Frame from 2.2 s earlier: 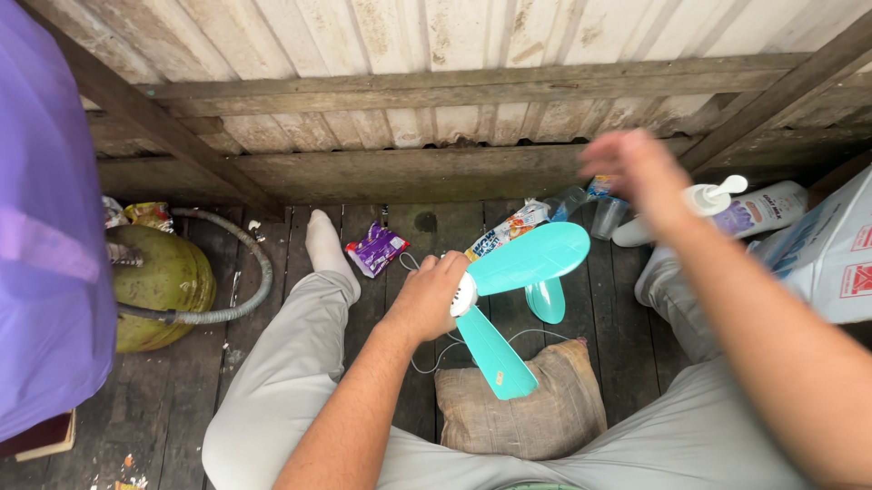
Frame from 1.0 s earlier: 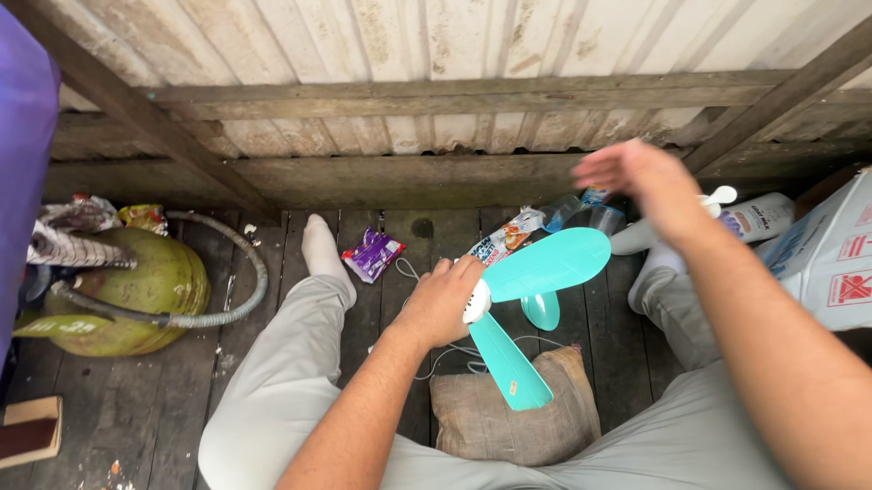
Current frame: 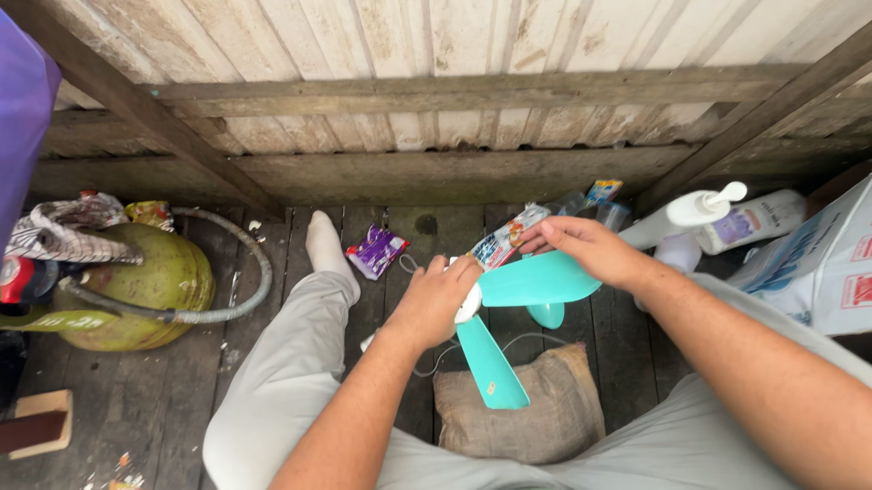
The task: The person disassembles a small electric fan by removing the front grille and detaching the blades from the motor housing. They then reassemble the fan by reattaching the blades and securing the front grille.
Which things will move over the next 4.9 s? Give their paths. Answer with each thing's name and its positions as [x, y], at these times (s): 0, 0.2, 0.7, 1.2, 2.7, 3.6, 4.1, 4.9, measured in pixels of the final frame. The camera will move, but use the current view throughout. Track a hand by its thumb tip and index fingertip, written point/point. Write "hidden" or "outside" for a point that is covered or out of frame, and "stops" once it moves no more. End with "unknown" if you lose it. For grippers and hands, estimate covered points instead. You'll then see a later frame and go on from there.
small white fan with teal blades: [467, 302] [469, 298] [468, 298] [490, 315] [472, 291] [474, 283] stops
teal fan blade: [546, 312] [546, 312] [546, 312] [546, 312] [546, 312] [528, 265] [534, 266] [464, 319]
left hand: [458, 309]/[480, 272] [455, 311]/[477, 270] [451, 309]/[472, 269] [481, 311]/[507, 287] [456, 294]/[484, 260] [455, 288]/[485, 255] [456, 289]/[486, 256] [448, 288]/[476, 249]
right hand: [549, 227]/[528, 241] [557, 215]/[533, 231] [539, 232]/[527, 245] [529, 329]/[526, 314] [547, 258]/[542, 243] [528, 308]/[559, 277] [529, 305]/[559, 281] [516, 233]/[528, 202]

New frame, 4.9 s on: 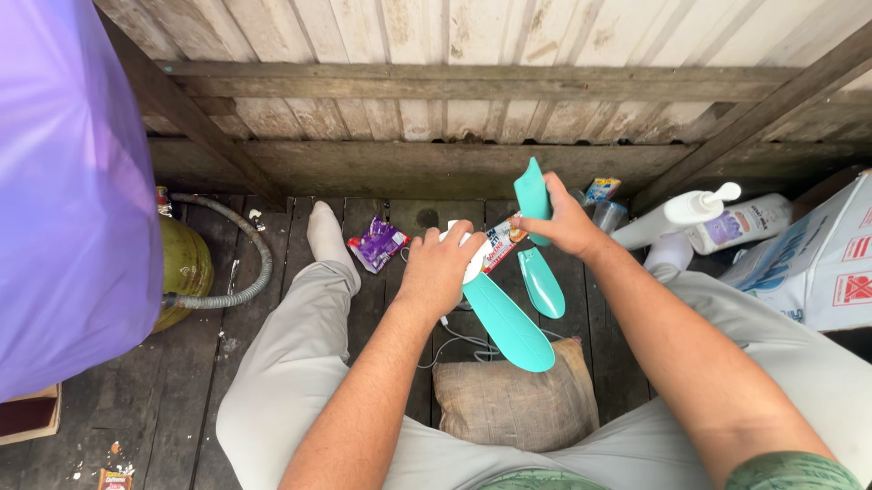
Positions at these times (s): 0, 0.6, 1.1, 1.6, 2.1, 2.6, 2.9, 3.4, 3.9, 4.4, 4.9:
teal fan blade: [533, 201] [502, 250] [504, 246] [522, 208] [512, 230] [553, 229] [549, 232] [526, 225] [501, 241] [497, 244] [501, 252]
left hand: [452, 275]/[480, 236] [456, 277]/[475, 237] [456, 277]/[477, 237] [457, 279]/[476, 236] [455, 274]/[477, 234] [453, 273]/[476, 233] [450, 273]/[470, 229] [446, 272]/[465, 224] [441, 269]/[456, 221] [442, 269]/[455, 223] [442, 276]/[465, 233]
right hand: [519, 223]/[531, 193] [483, 266]/[503, 234] [485, 266]/[501, 235] [521, 214]/[490, 179] [503, 232]/[501, 216] [541, 206]/[537, 228] [538, 210]/[535, 229] [523, 211]/[522, 206] [510, 236]/[504, 222] [504, 245]/[499, 227] [507, 254]/[498, 239]

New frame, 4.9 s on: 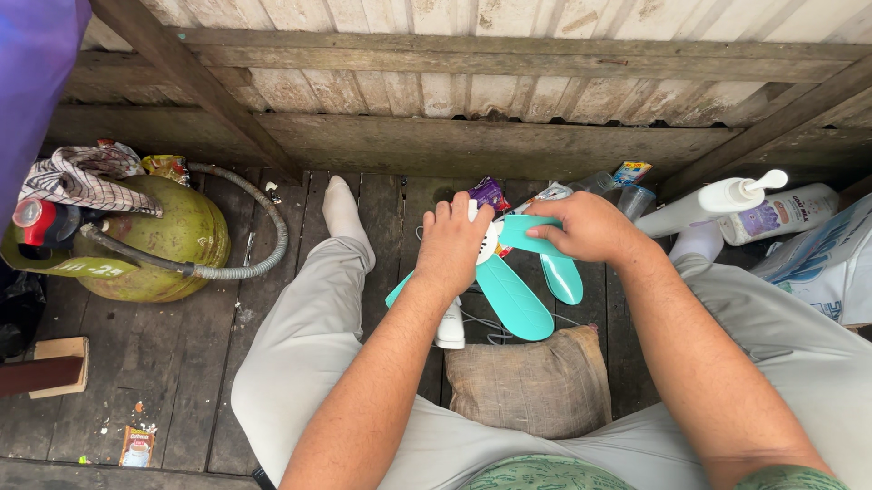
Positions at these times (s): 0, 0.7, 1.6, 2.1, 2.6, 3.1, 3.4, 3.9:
small white fan with teal blades: [485, 246] [485, 260] [486, 262] [487, 266] [483, 260] [487, 260] [498, 256] [495, 255]
teal fan blade: [534, 234] [536, 250] [552, 234] [556, 233] [558, 225] [564, 226] [578, 223] [577, 220]
left hand: [462, 255]/[487, 212] [460, 270]/[494, 230] [470, 280]/[495, 232] [475, 284]/[496, 232] [472, 277]/[491, 230] [475, 276]/[494, 229] [481, 274]/[504, 228] [495, 264]/[505, 224]
right hand: [531, 236]/[522, 220] [529, 253]/[517, 236] [547, 263]/[504, 217] [547, 261]/[498, 220] [665, 104]/[639, 84] [622, 133]/[573, 161] [652, 125]/[599, 145] [702, 88]/[642, 120]

